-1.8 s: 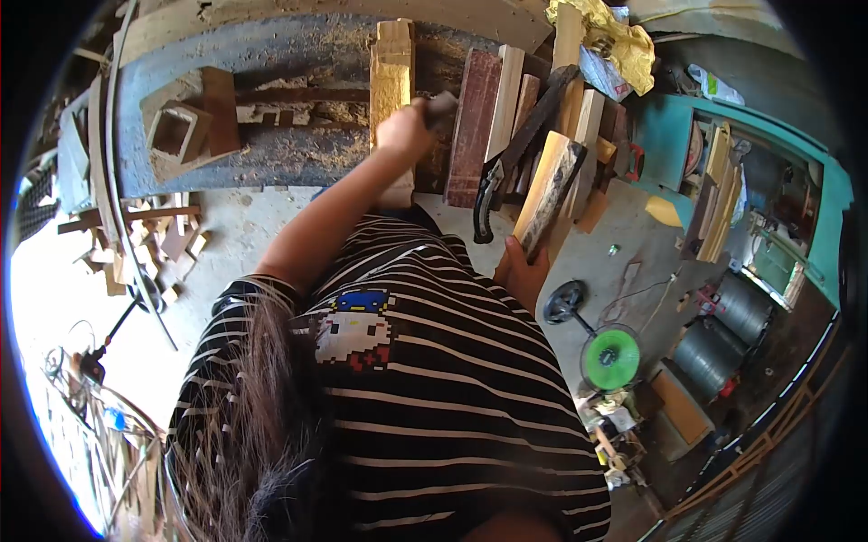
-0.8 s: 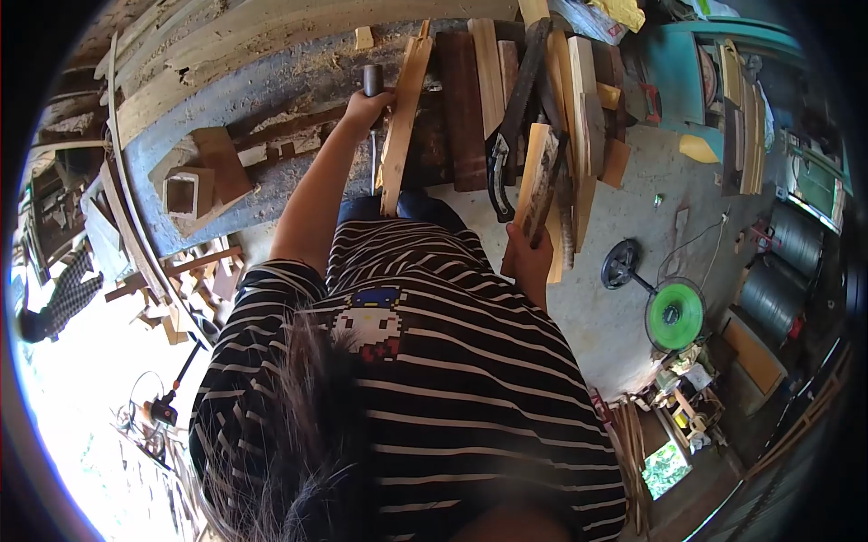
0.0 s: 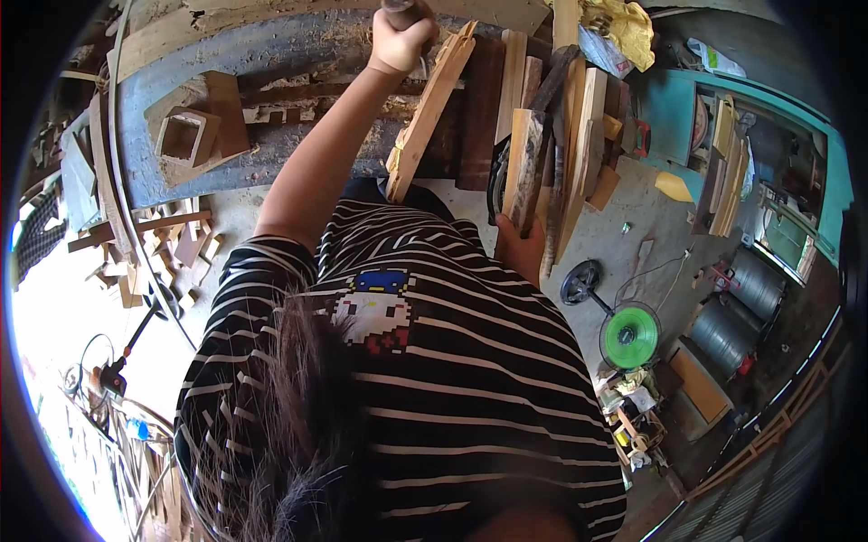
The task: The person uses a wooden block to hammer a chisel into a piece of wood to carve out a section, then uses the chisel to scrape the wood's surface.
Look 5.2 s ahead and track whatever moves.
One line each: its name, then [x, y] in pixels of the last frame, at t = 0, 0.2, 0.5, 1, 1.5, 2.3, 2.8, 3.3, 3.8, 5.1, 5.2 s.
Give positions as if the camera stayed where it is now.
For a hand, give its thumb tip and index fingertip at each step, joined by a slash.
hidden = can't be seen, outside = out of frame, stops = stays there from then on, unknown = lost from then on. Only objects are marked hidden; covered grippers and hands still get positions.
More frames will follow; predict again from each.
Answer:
wooden-handled chisel: [403, 22] [411, 21] [410, 23] [411, 25] [418, 48] [380, 77] [438, 92] [448, 98] [436, 94] [448, 65] [444, 63]
tapered wooden mallet block: [522, 171] [522, 175] [519, 171] [524, 81] [446, 11] [513, 159] [525, 169] [523, 170] [488, 163] [522, 132] [525, 118]
carved light wood piece: [427, 112] [427, 112] [427, 112] [427, 112] [401, 115] [408, 97] [440, 106] [462, 115] [459, 110] [435, 95] [435, 95]
left hand: [431, 24]/[419, 16] [440, 27]/[427, 26] [437, 25]/[431, 19] [437, 29]/[431, 27] [442, 44]/[440, 34] [404, 86]/[387, 93] [455, 102]/[437, 102] [468, 113]/[450, 107] [456, 103]/[437, 95] [485, 70]/[471, 71] [482, 68]/[469, 69]
right hand: [500, 216]/[510, 213] [498, 220]/[511, 217] [494, 219]/[510, 217] [506, 145]/[525, 140] [453, 84]/[486, 64] [502, 202]/[508, 206] [512, 208]/[521, 217] [507, 211]/[519, 220] [473, 201]/[489, 206] [516, 179]/[527, 178] [520, 167]/[532, 166]

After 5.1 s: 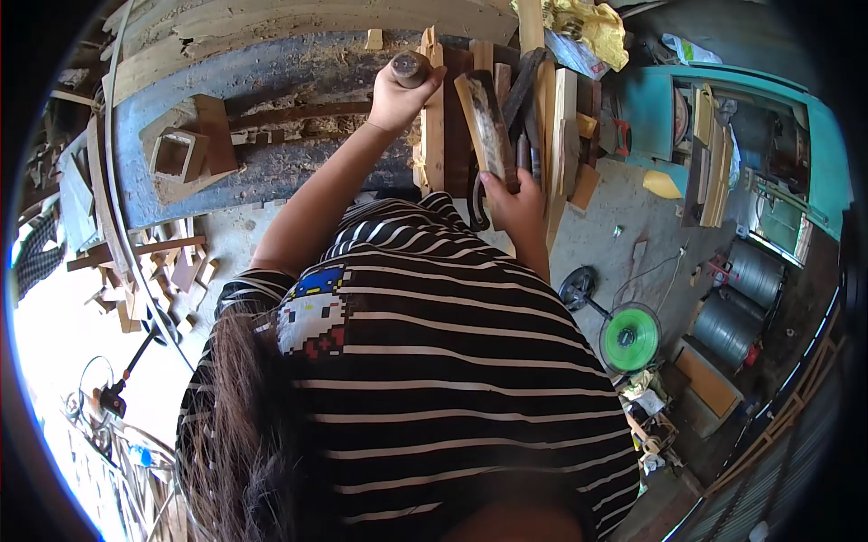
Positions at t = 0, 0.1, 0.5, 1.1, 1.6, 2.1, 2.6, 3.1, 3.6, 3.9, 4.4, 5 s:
wooden-handled chisel: [410, 73] [406, 72] [406, 79] [390, 98] [355, 90] [340, 72] [398, 97] [408, 102] [408, 92] [408, 85] [415, 89] [403, 89]
tapered wooden mallet block: [487, 131] [488, 117] [457, 104] [422, 122] [426, 106] [431, 91] [529, 52] [575, 94] [565, 66] [564, 55] [512, 43] [514, 44]
left hand: [444, 74]/[432, 77] [441, 73]/[429, 75] [437, 75]/[427, 78] [419, 90]/[408, 94] [384, 78]/[373, 79] [372, 62]/[360, 63] [424, 103]/[419, 83] [432, 108]/[424, 90] [431, 95]/[420, 79] [431, 87]/[421, 71] [436, 93]/[430, 73] [427, 92]/[419, 75]
right hand: [484, 176]/[497, 176] [486, 163]/[500, 162] [442, 141]/[456, 142] [410, 157]/[437, 146] unknown

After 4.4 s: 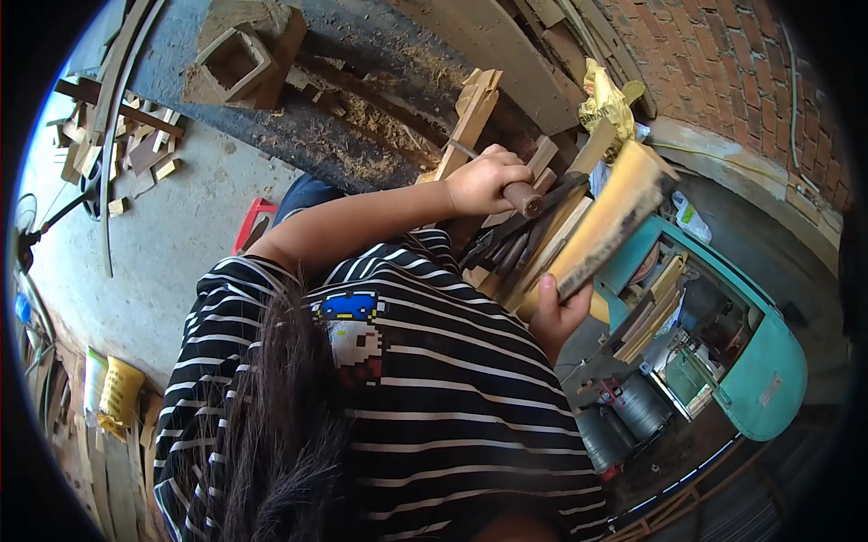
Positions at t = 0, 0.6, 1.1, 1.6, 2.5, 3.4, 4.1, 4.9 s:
wooden-handled chisel: [506, 186] [496, 177] [505, 180] [500, 168] [500, 169] [432, 175] [434, 157] [412, 93]
tapered wooden mallet block: [608, 224] [612, 233] [596, 222] [633, 266] [593, 268] [588, 225] [564, 220] [486, 179]
left hand: [519, 202]/[528, 185] [511, 195]/[518, 179] [518, 196]/[526, 182] [512, 188]/[520, 175] [513, 190]/[527, 175] [456, 176]/[455, 168] [441, 159]/[457, 152] [413, 109]/[430, 102]
right hand: [542, 277]/[568, 257] [550, 286]/[575, 260] [544, 277]/[569, 253] [538, 283]/[567, 259] [495, 287]/[524, 269] [537, 276]/[563, 255] [523, 270]/[541, 257] [463, 209]/[466, 209]

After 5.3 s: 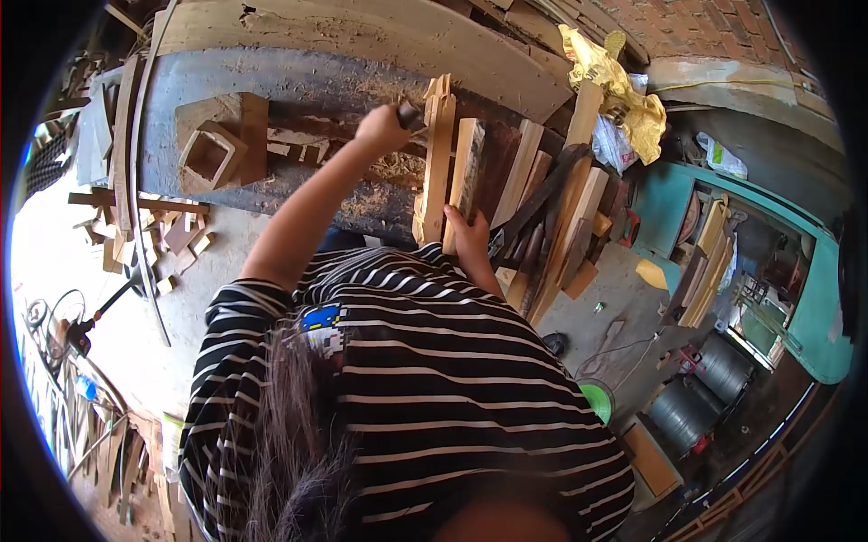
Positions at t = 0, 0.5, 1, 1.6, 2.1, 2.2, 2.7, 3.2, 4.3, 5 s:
wooden-handled chisel: [396, 119] [410, 117] [411, 107] [365, 190] [390, 207] [380, 190] [389, 172] [402, 190] [471, 247] [461, 242]
tapered wooden mallet block: [465, 179] [487, 190] [493, 195] [478, 189] [467, 210] [469, 212] [478, 221] [463, 226] [501, 203] [606, 310]
left hand: [404, 130]/[399, 116] [427, 133]/[410, 126] [411, 112]/[416, 106] [391, 197]/[393, 175] [408, 216]/[402, 201] [407, 192]/[394, 183] [428, 171]/[415, 173] [435, 186]/[423, 188] [490, 262]/[493, 243] [485, 252]/[481, 236]
right hand: [449, 207]/[455, 206] [469, 214]/[475, 216] [474, 218]/[479, 222] [464, 217]/[473, 222] [455, 243]/[465, 242] [459, 247]/[468, 246] [462, 256]/[472, 253] [456, 262]/[469, 258] [487, 263]/[499, 249] [523, 332]/[532, 310]

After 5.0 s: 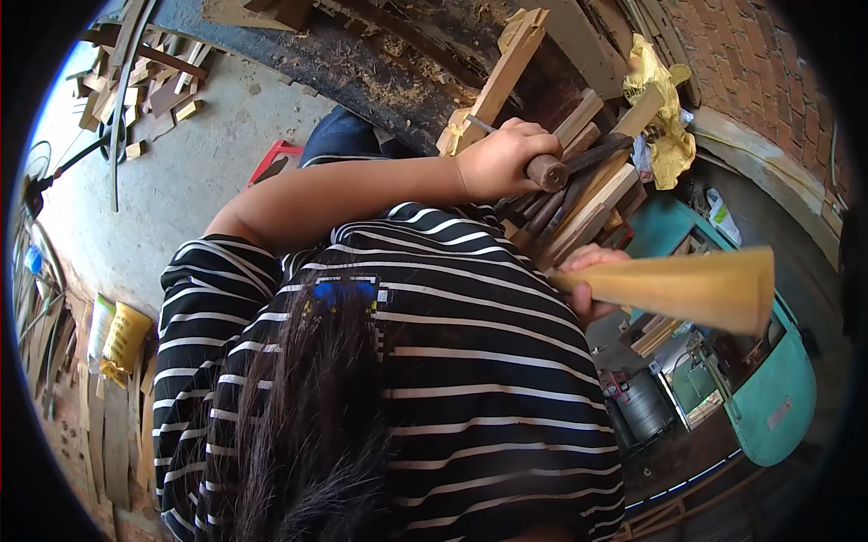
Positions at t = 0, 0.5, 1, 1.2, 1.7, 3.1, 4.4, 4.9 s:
wooden-handled chisel: [526, 159] [520, 156] [521, 157] [512, 148] [516, 151] [479, 78] [478, 88] [470, 101]
tapered wooden mallet block: [671, 286] [694, 359] [704, 373] [574, 176] [571, 180] [583, 209] [546, 242] [502, 252]
carved light wood piece: [496, 87] [496, 87] [496, 87] [496, 87] [496, 87] [496, 92] [470, 90] [469, 88]
left hand: [548, 181]/[553, 161] [544, 178]/[548, 162] [548, 177]/[549, 160] [544, 181]/[554, 152] [542, 177]/[555, 146] [500, 101]/[483, 85] [490, 104]/[479, 90] [480, 111]/[478, 96]
right hand: [576, 281]/[588, 261] [610, 345]/[644, 296] [612, 352]/[660, 306] [534, 261]/[563, 241] [531, 254]/[560, 228] [546, 240]/[546, 235] [505, 257]/[506, 260] [459, 274]/[462, 278]

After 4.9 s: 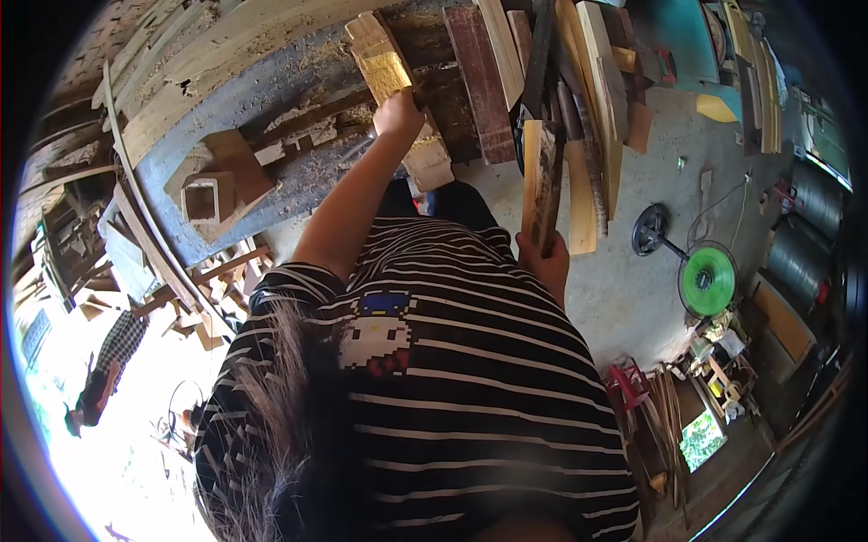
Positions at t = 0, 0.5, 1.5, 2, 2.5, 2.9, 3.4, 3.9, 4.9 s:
wooden-handled chisel: [410, 107] [426, 155] [490, 181] [475, 191] [475, 191] [468, 180] [472, 179] [488, 185] [472, 189]
tapered wooden mallet block: [541, 187] [580, 199] [597, 213] [559, 232] [544, 232] [508, 221] [513, 221] [537, 241] [531, 148]
left hand: [423, 105]/[412, 97] [450, 154]/[425, 120] [506, 201]/[518, 192] [489, 216]/[505, 206] [493, 219]/[501, 210] [484, 207]/[501, 196] [495, 214]/[505, 206] [503, 204]/[510, 198] [482, 217]/[490, 217]
right hand: [520, 237]/[533, 235] [562, 239]/[568, 236] [562, 258]/[583, 246] [535, 254]/[554, 235] [532, 258]/[553, 240] [533, 251]/[541, 230] [527, 238]/[537, 219] [516, 226]/[520, 214] [523, 182]/[544, 168]

